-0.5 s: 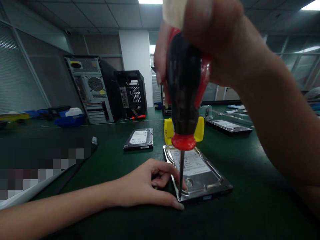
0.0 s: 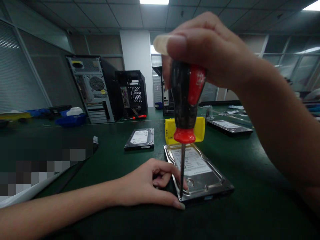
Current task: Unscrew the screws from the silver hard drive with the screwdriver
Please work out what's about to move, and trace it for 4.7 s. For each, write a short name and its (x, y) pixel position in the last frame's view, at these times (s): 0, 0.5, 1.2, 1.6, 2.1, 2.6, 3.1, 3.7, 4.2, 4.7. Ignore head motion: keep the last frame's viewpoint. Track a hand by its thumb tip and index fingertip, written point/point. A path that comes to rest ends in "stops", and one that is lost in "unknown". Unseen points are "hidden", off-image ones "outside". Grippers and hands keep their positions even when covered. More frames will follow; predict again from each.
red and black screwdriver: (185, 129) (183, 127) (184, 128) (183, 128) (184, 126) (187, 127) (184, 126) (188, 127) (219, 75) (215, 125)
right hand: (167, 47)/(169, 79) (165, 51)/(176, 82) (164, 41)/(167, 78) (162, 40)/(167, 78) (166, 30)/(169, 76) (177, 22)/(160, 72) (165, 38)/(178, 84) (179, 54)/(173, 73) (210, 25)/(210, 51) (198, 133)/(200, 131)

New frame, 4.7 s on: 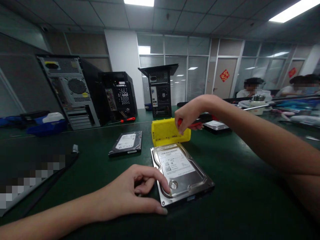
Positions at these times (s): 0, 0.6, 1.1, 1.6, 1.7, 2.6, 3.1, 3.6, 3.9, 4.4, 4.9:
red and black screwdriver: (196, 125) (188, 133) (187, 135) (189, 137) (189, 138) (186, 137) (186, 138) (185, 138) (185, 139) (187, 141) (195, 145)
silver hard drive: (179, 171) (179, 171) (179, 171) (179, 171) (179, 171) (179, 171) (180, 171) (180, 172) (180, 172) (181, 172) (187, 184)
left hand: (167, 218)/(167, 196) (167, 218)/(167, 197) (168, 215)/(167, 196) (168, 216)/(167, 197) (167, 215)/(167, 195) (167, 215)/(167, 196) (170, 216)/(153, 142) (172, 221)/(150, 141) (172, 216)/(154, 141) (168, 228)/(155, 142) outside/(159, 150)
right hand: (181, 135)/(184, 133) (171, 142)/(174, 138) (168, 143)/(171, 138) (163, 143)/(163, 139) (163, 143)/(164, 139) (161, 143)/(163, 139) (161, 143)/(162, 138) (160, 143)/(161, 138) (159, 144)/(161, 139) (161, 145)/(162, 140) (166, 151)/(169, 147)

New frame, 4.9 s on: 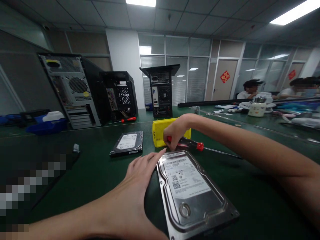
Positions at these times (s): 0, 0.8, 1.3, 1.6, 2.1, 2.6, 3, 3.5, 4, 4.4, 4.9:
red and black screwdriver: (197, 146) (188, 142) (190, 141) (195, 138) (198, 148) (200, 152) (204, 154) (204, 154) (198, 154) (199, 155) (197, 154)
silver hard drive: (190, 185) (190, 186) (175, 183) (161, 186) (158, 193) stops
small metal screw: hidden hidden hidden hidden hidden (176, 176) (174, 174) (175, 175) (167, 178) (169, 182) (168, 179)
left hand: outside/(161, 150) outside/(167, 147) outside/(157, 146) outside/(150, 151) (132, 228)/(156, 157) (159, 182)/(170, 167) (157, 178)/(174, 170) (156, 181)/(173, 174) (154, 178)/(164, 183) stops
right hand: (168, 151)/(171, 148) (162, 147)/(163, 141) (164, 146)/(166, 142) (170, 146)/(169, 144) (180, 173)/(172, 168) (181, 178)/(173, 178) (179, 177)/(174, 171) (177, 175)/(173, 173) (170, 180)/(164, 178) (177, 184)/(165, 182) (171, 181)/(166, 176)

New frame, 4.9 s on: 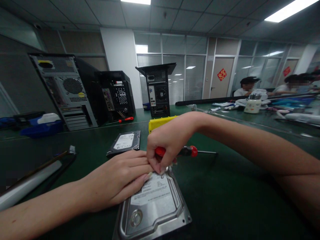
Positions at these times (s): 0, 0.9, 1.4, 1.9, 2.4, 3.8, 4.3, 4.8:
small metal screw: (162, 177) (161, 176) (160, 175) hidden hidden hidden (165, 175) (171, 175)
left hand: (148, 176)/(159, 180) (147, 176)/(156, 182) (146, 176)/(156, 182) (148, 175)/(157, 180) (147, 174)/(162, 175) (147, 175)/(156, 180) (147, 175)/(159, 178) (148, 175)/(164, 171)
right hand: (165, 179)/(161, 174) (166, 185)/(163, 176) (165, 180)/(158, 177) (165, 177)/(161, 173) (168, 179)/(163, 172) (170, 186)/(162, 180) (170, 180)/(163, 177) (178, 181)/(171, 173)

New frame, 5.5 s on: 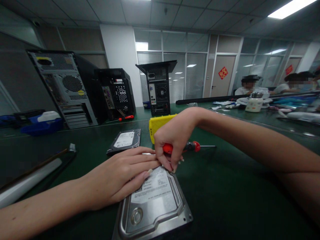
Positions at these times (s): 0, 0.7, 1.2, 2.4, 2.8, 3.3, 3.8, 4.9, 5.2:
red and black screwdriver: (193, 147) (193, 146) (193, 146) (194, 146) (194, 146) (194, 146) (192, 147) (176, 121) (169, 112)
right hand: (178, 176)/(169, 173) (179, 179)/(169, 170) (177, 179)/(170, 170) (179, 178)/(171, 170) (179, 177)/(170, 170) (176, 177)/(169, 169) (173, 176)/(167, 169) (147, 93)/(135, 94) (150, 66)/(134, 58)

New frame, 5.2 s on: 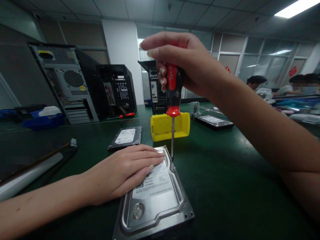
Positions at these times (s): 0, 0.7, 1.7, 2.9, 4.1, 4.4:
right hand: (157, 56)/(140, 49) (154, 54)/(140, 49) (154, 56)/(140, 52) (155, 61)/(143, 60) stops

